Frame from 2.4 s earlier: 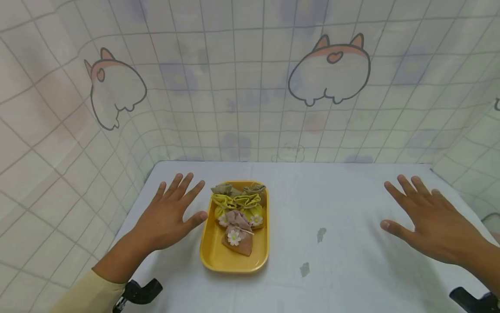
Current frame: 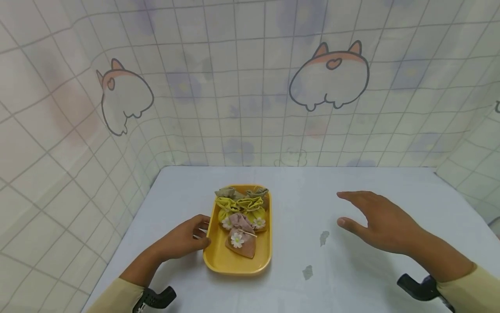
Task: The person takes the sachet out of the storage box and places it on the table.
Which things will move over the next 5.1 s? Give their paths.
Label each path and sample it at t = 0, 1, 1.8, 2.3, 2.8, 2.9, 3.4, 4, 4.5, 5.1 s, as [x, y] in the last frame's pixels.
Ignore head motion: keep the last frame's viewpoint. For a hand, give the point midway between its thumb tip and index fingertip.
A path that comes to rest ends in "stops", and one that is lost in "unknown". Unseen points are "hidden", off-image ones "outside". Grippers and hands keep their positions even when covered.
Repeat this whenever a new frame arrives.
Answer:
right hand: [333, 206] [304, 211] [285, 215] [275, 218] [270, 220] [269, 221] [262, 223] [254, 226] [250, 227] [247, 227]

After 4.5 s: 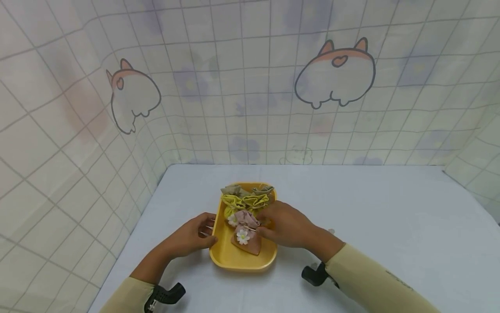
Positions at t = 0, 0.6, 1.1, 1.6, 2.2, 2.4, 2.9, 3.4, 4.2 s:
pink sachet with white flower: [247, 234] [246, 234] [253, 234] [259, 221] [272, 214] [281, 213] [295, 209] [309, 207] [333, 205]
right hand: [255, 224] [252, 224] [254, 219] [262, 207] [275, 197] [281, 197] [297, 194] [313, 192] [337, 190]

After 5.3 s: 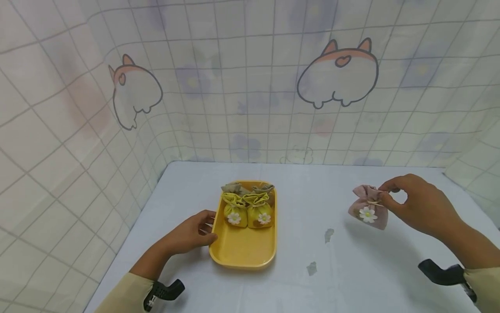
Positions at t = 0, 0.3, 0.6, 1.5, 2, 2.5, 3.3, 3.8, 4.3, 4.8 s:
pink sachet with white flower: [369, 210] [381, 209] [389, 210] [401, 211] [403, 221] stops
right hand: [374, 194] [386, 194] [397, 195] [408, 196] [404, 197] [376, 197] [343, 195] [329, 194] [318, 195] [307, 194]

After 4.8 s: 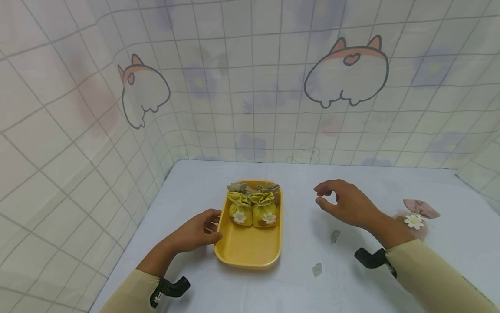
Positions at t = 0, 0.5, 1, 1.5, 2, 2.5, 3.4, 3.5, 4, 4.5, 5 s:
yellow sachet with white flower: [265, 212] [265, 212] [265, 212] [265, 212] [265, 212] [265, 212] [265, 212] [265, 212] [264, 214] [265, 211] [266, 201]
right hand: [313, 195] [303, 196] [295, 197] [287, 198] [280, 198] [275, 200] [269, 202] [268, 201] [268, 201] [268, 197] [270, 186]

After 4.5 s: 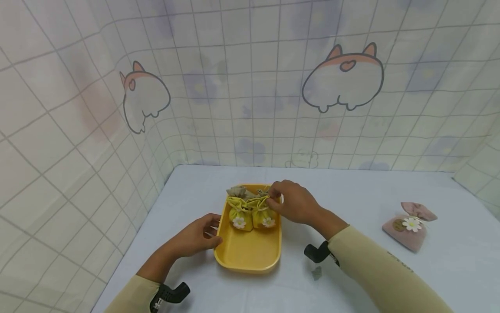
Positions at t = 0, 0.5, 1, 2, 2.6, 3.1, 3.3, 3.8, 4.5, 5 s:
yellow sachet with white flower: [264, 215] [266, 205] [274, 200] [305, 198] [318, 199] [333, 201] [336, 202] [344, 202] [357, 204] [365, 206]
right hand: [268, 200] [269, 189] [277, 184] [306, 181] [322, 183] [336, 186] [339, 186] [346, 187] [360, 191] [367, 194]

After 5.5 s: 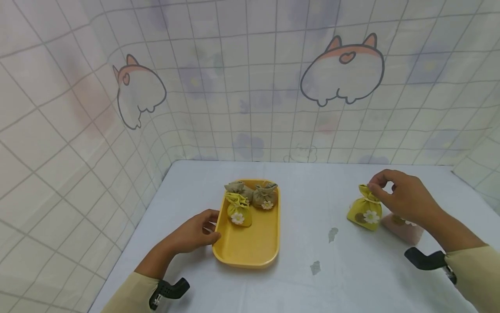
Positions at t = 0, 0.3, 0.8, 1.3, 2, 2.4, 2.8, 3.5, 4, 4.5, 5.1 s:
right hand: [364, 186] [353, 186] [338, 187] [324, 189] [305, 193] [296, 195] [288, 198] [277, 200] [268, 203] [261, 205] [254, 206]

